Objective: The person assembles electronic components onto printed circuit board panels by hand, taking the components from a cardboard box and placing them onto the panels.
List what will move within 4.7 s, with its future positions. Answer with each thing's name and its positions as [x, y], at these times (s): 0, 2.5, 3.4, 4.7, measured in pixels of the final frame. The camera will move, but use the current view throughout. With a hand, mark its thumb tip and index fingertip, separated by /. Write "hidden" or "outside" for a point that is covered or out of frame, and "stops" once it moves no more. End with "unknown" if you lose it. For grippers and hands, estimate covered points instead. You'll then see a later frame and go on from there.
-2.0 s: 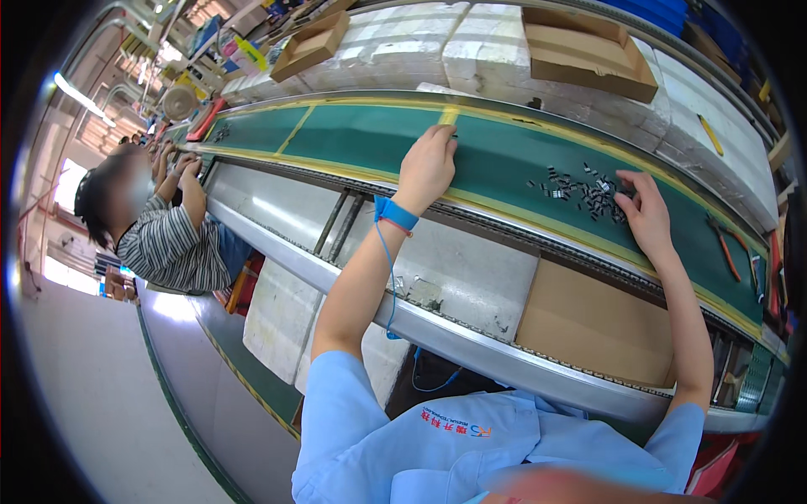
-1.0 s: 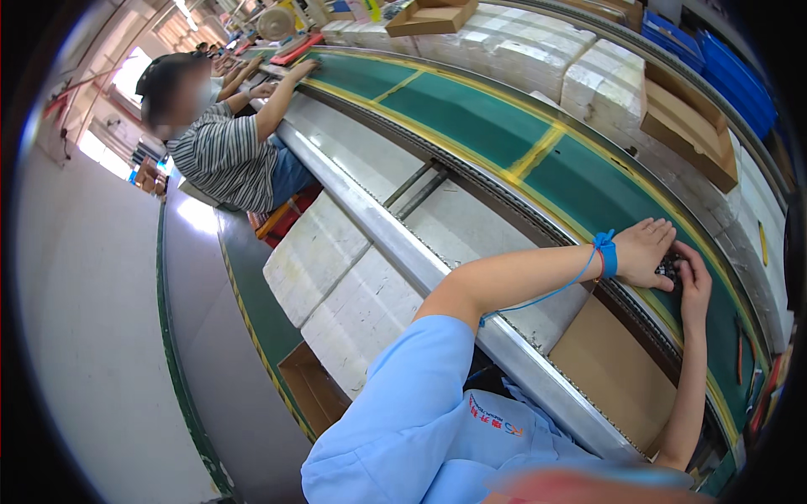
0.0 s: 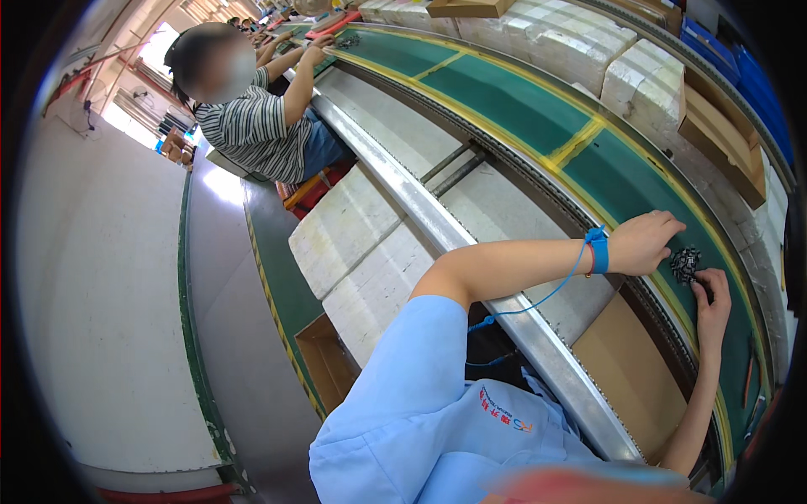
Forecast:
left hand: [664, 255]/[679, 227] [667, 234]/[670, 225] [661, 230]/[666, 222] [670, 237]/[673, 229]

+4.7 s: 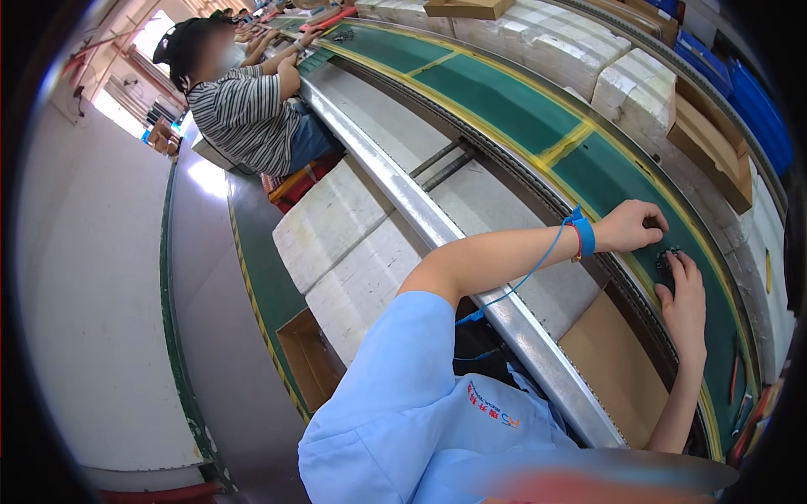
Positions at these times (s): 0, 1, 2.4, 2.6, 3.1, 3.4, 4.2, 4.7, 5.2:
green circuit board panel: [315, 60] [315, 60] [409, 137] [429, 164] [553, 277] [594, 333] [592, 345] stops
left hand: [659, 237]/[662, 230] [656, 221]/[661, 216] [366, 111]/[362, 119] [383, 133]/[382, 142] [505, 245]/[487, 240] [562, 294]/[550, 275] [634, 219]/[632, 214] [636, 204]/[643, 201] [616, 280]/[623, 277]
right hand: [670, 288]/[674, 256] [681, 262]/[683, 259] [698, 285]/[699, 277] [685, 282]/[686, 275] [690, 292]/[693, 287] [692, 291]/[694, 292] [615, 320]/[623, 315] [593, 337]/[599, 332] [673, 292]/[687, 284]

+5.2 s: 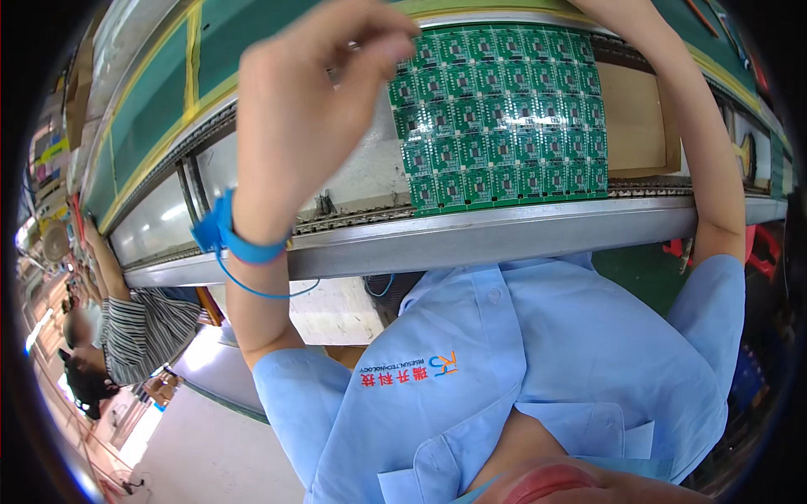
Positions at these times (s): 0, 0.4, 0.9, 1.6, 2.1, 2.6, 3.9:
left hand: [394, 54]/[399, 38] [426, 139]/[426, 134] [431, 139]/[435, 137] outside outside outside [458, 129]/[495, 104]
right hand: outside outside outside [536, 124]/[542, 116] [537, 121]/[543, 116] [551, 35]/[550, 17] outside

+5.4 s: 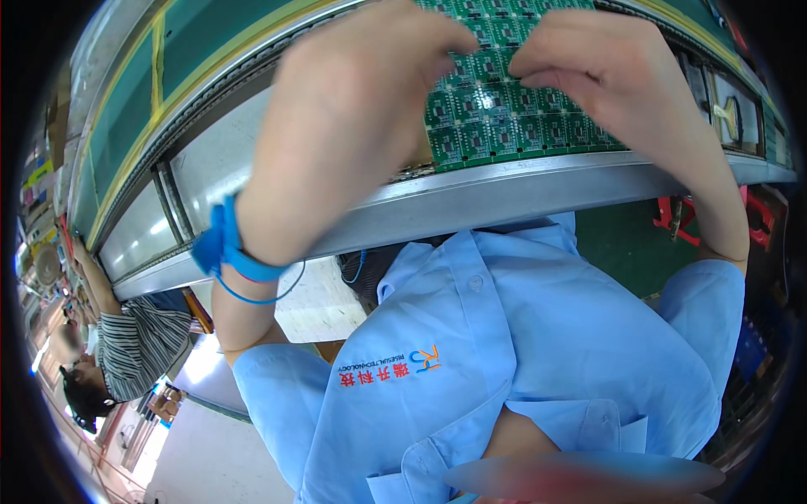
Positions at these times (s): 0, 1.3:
left hand: [427, 62]/[459, 39] [410, 58]/[417, 44]
right hand: [532, 75]/[511, 56] [555, 103]/[557, 99]

